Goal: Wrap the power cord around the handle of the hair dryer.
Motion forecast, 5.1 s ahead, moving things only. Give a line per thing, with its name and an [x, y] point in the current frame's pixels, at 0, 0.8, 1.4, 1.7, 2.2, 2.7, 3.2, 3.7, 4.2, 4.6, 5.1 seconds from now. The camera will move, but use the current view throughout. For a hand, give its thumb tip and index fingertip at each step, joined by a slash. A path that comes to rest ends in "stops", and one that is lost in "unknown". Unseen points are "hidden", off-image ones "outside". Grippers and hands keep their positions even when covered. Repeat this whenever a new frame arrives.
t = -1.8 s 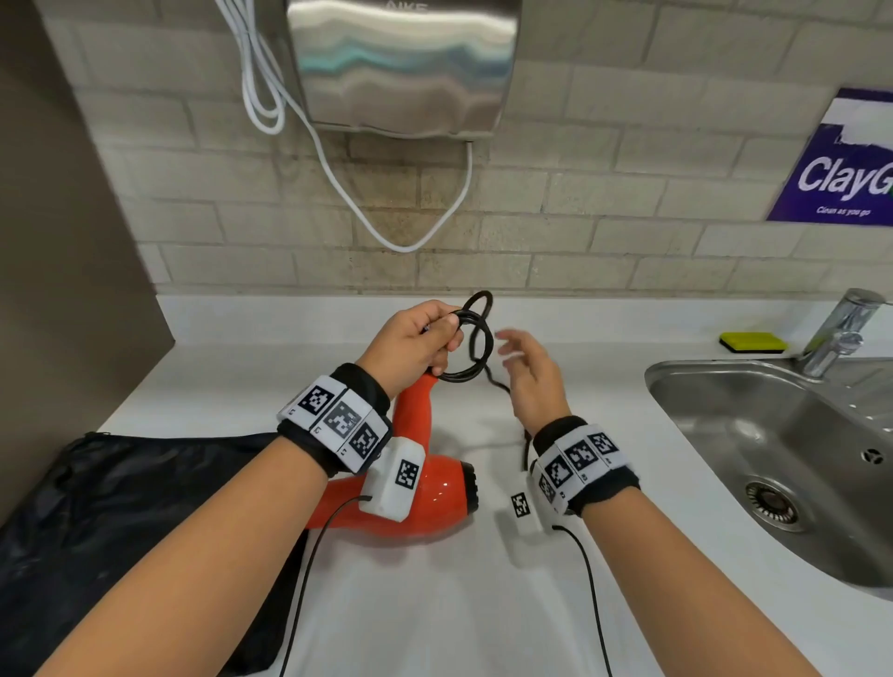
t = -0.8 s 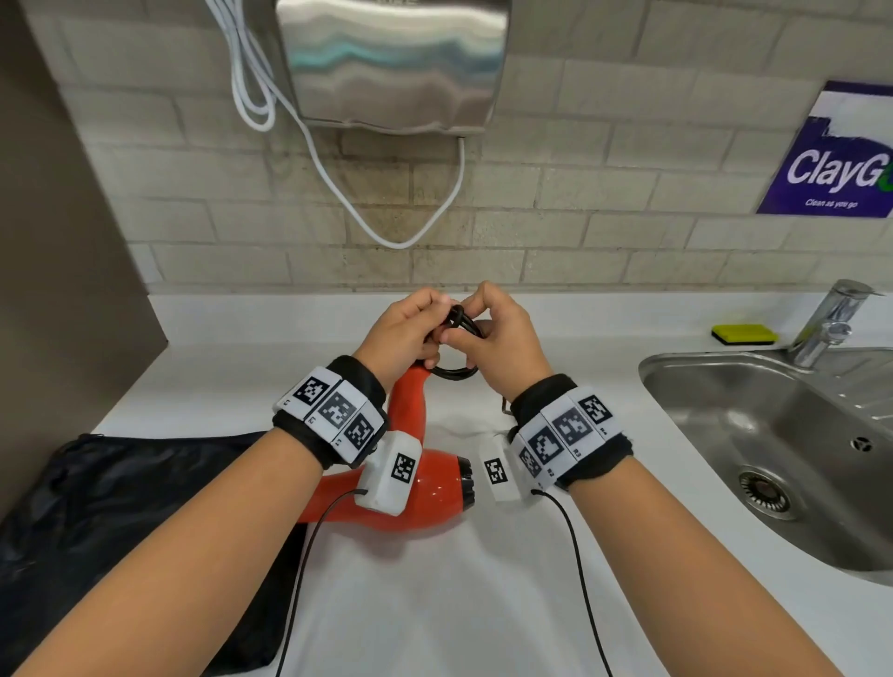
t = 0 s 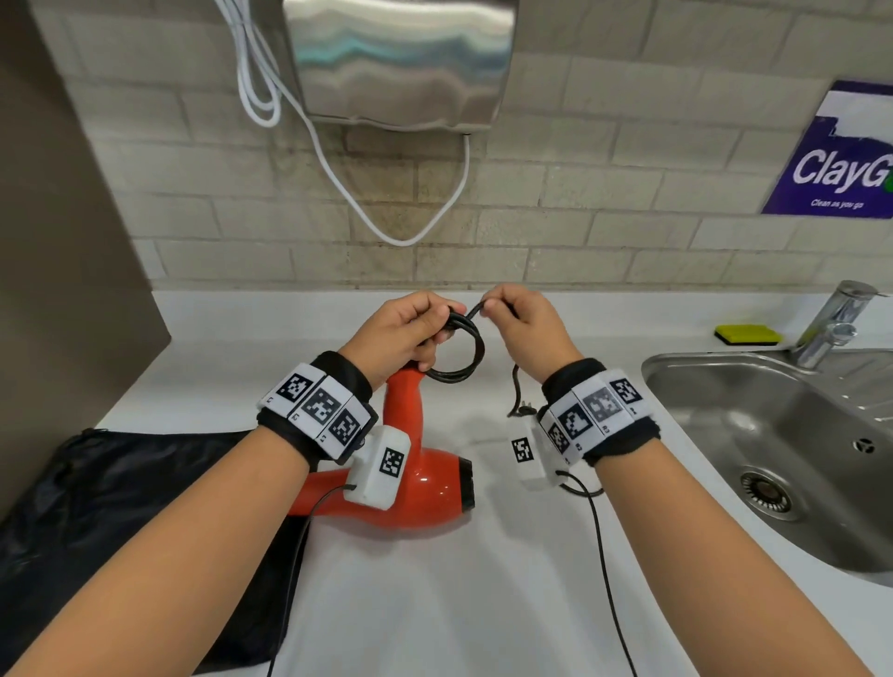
red hair dryer: [413, 482] [417, 482] [418, 480] [419, 480] [418, 480] [421, 477] [431, 487] [413, 479] [422, 480] stops
black power cord: [476, 349] [482, 341] [479, 340] [468, 348] [461, 338] [458, 333] [463, 342] [454, 354] [460, 353] [464, 355] [457, 350]
left hand: [443, 306]/[466, 314] [449, 309]/[473, 300] [446, 304]/[467, 302] [447, 302]/[467, 304] [440, 294]/[451, 289] [446, 292]/[460, 288] [471, 317]/[491, 305] [436, 295]/[453, 291] [438, 300]/[457, 278] [440, 294]/[463, 286] [431, 291]/[451, 283]
right hand: [486, 301]/[481, 314] [534, 409]/[535, 411] [522, 464]/[532, 461] [525, 426]/[510, 419] [525, 306]/[523, 315] [479, 328]/[487, 338] [481, 326]/[464, 308] [493, 372]/[495, 383] [535, 387]/[529, 405] [509, 408]/[499, 404] [492, 361]/[488, 322]

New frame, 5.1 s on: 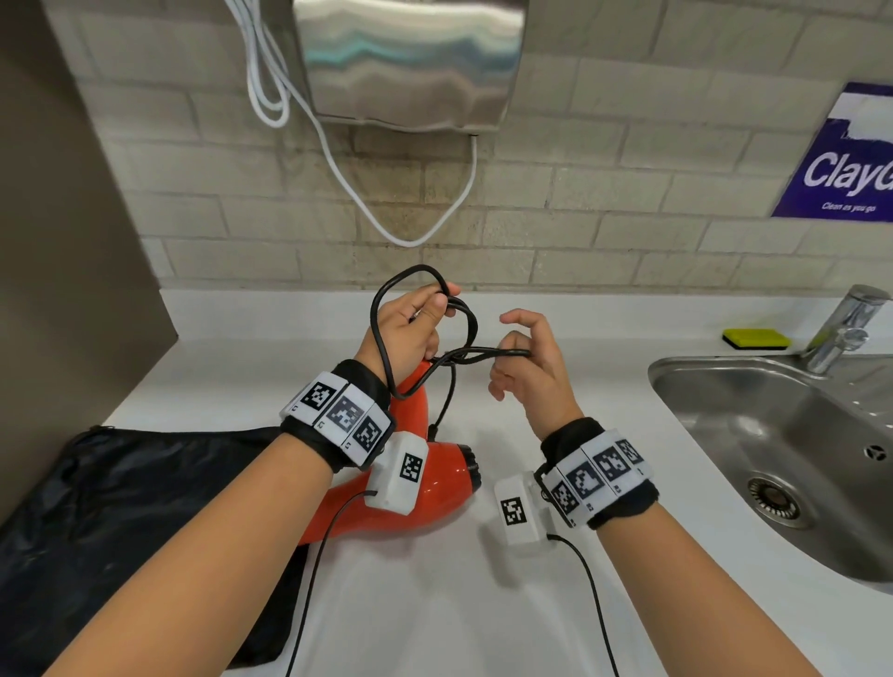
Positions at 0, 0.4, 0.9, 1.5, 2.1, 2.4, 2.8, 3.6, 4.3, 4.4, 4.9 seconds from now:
black power cord: [463, 352] [465, 348] [463, 350] [475, 350] [459, 351] [473, 356] [472, 347] [493, 339] [482, 341] [482, 346] [496, 346]
left hand: [438, 292]/[458, 284] [452, 296]/[470, 285] [456, 296]/[475, 291] [472, 300]/[492, 294] [429, 288]/[453, 290] [452, 293]/[471, 301] [438, 291]/[462, 298] [481, 309]/[503, 314] [464, 314]/[482, 307] [456, 313]/[474, 300] [474, 318]/[497, 309]
right hand: [498, 363]/[495, 323] [507, 298]/[473, 323] [477, 318]/[467, 312] [484, 313]/[458, 348] [548, 423]/[539, 433] [512, 402]/[478, 365] [537, 419]/[524, 431] [467, 340]/[483, 325] [467, 348]/[472, 357] [488, 339]/[486, 356] [508, 291]/[494, 298]

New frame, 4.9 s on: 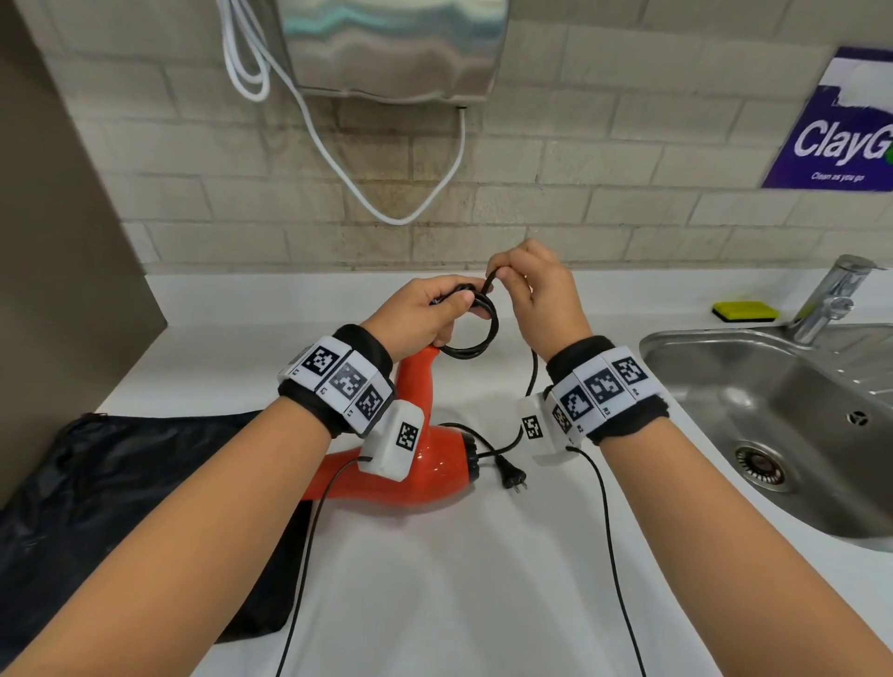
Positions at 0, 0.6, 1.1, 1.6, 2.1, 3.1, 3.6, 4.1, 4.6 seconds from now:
black power cord: [488, 321] [480, 318] [480, 317] [475, 316] [472, 322] [458, 325] [472, 319] [465, 325] [465, 314]
left hand: [466, 293]/[488, 284] [447, 290]/[468, 277] [447, 291]/[471, 274] [442, 283]/[461, 277] [455, 286]/[473, 277] [432, 270]/[452, 272] [446, 274]/[467, 265] [434, 271]/[457, 273] [438, 273]/[457, 272]
right hand: [499, 265]/[485, 273] [529, 436]/[527, 436] [519, 450]/[519, 452] [535, 352]/[521, 355] [487, 312]/[490, 302] [504, 360]/[503, 373] [473, 353]/[456, 321] [506, 377]/[499, 388] [507, 277]/[484, 276]

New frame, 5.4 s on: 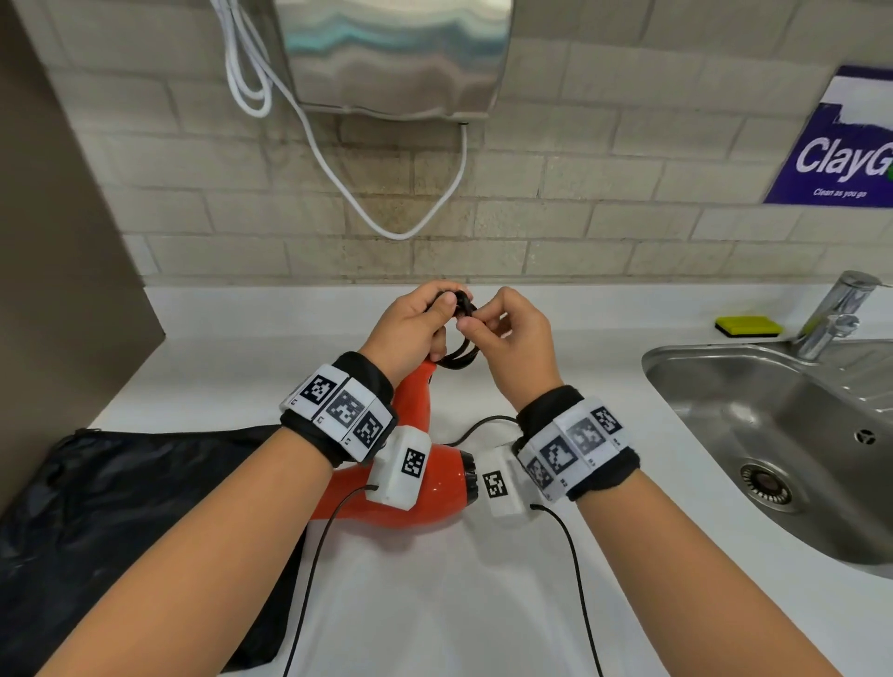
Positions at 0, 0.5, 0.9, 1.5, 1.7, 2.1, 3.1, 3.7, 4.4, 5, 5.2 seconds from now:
black power cord: [465, 341] [476, 336] [472, 341] [475, 345] [488, 351] [485, 341] [475, 335] [485, 332] [457, 339] [469, 325] [473, 326]
left hand: [451, 292]/[471, 297] [464, 305]/[479, 306] [449, 305]/[472, 307] [443, 302]/[467, 303] [466, 312]/[491, 308] [458, 307]/[479, 307] [450, 299]/[466, 297] [470, 308]/[489, 302] [420, 290]/[444, 286] [448, 292]/[467, 299] [451, 294]/[466, 298]
right hand: [457, 318]/[479, 327] [442, 331]/[444, 315] [447, 332]/[445, 336] [496, 301]/[487, 317] [497, 276]/[484, 288] [517, 314]/[501, 302] [494, 371]/[506, 367] [478, 336]/[490, 325] [536, 427]/[534, 426] [462, 336]/[454, 335] [464, 340]/[472, 313]

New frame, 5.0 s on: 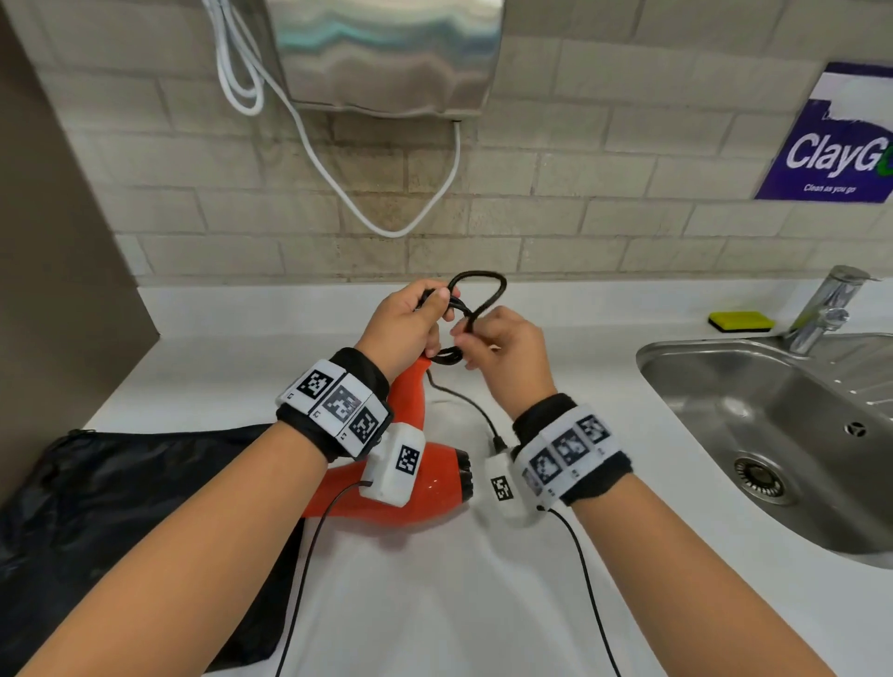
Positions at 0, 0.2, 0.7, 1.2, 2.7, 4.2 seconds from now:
right hand: [457, 333]/[448, 332] [458, 337]/[466, 310] [468, 307]/[482, 325] [470, 306]/[465, 277] [452, 314]/[449, 346] [518, 392]/[513, 398]

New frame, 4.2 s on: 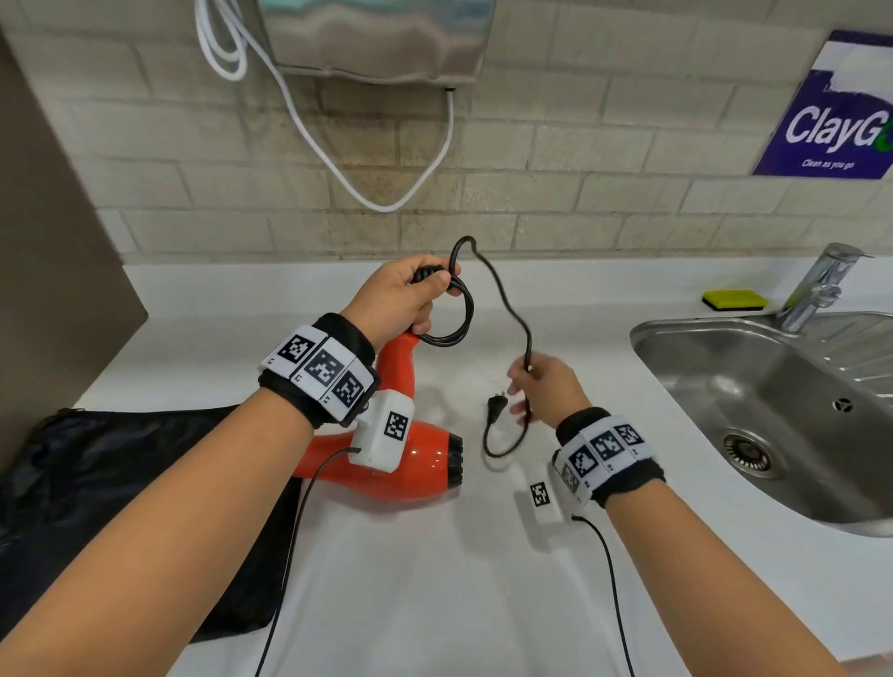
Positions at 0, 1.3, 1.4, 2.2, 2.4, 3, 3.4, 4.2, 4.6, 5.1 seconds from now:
red hair dryer: [409, 456] [413, 459] [414, 457] [426, 459] [420, 457] [410, 455] [413, 458] [418, 458] [420, 459] [407, 458]
black power cord: [466, 310] [473, 309] [473, 311] [483, 304] [472, 300] [454, 310] [455, 291] [460, 297] [463, 313] [459, 316]
left hand: [444, 276]/[459, 274] [450, 279]/[466, 277] [450, 279]/[469, 272] [470, 292]/[490, 282] [452, 275]/[471, 269] [423, 264]/[441, 268] [429, 258]/[447, 269] [446, 260]/[463, 271] [450, 267]/[465, 279] [446, 279]/[453, 279]
right hand: [512, 368]/[507, 374] [503, 419]/[498, 427] [511, 404]/[487, 404] [477, 310]/[488, 285] [454, 316]/[458, 297] [509, 355]/[495, 357] [447, 311]/[449, 307] [459, 292]/[457, 245] [442, 297]/[458, 276] [460, 309]/[463, 341]

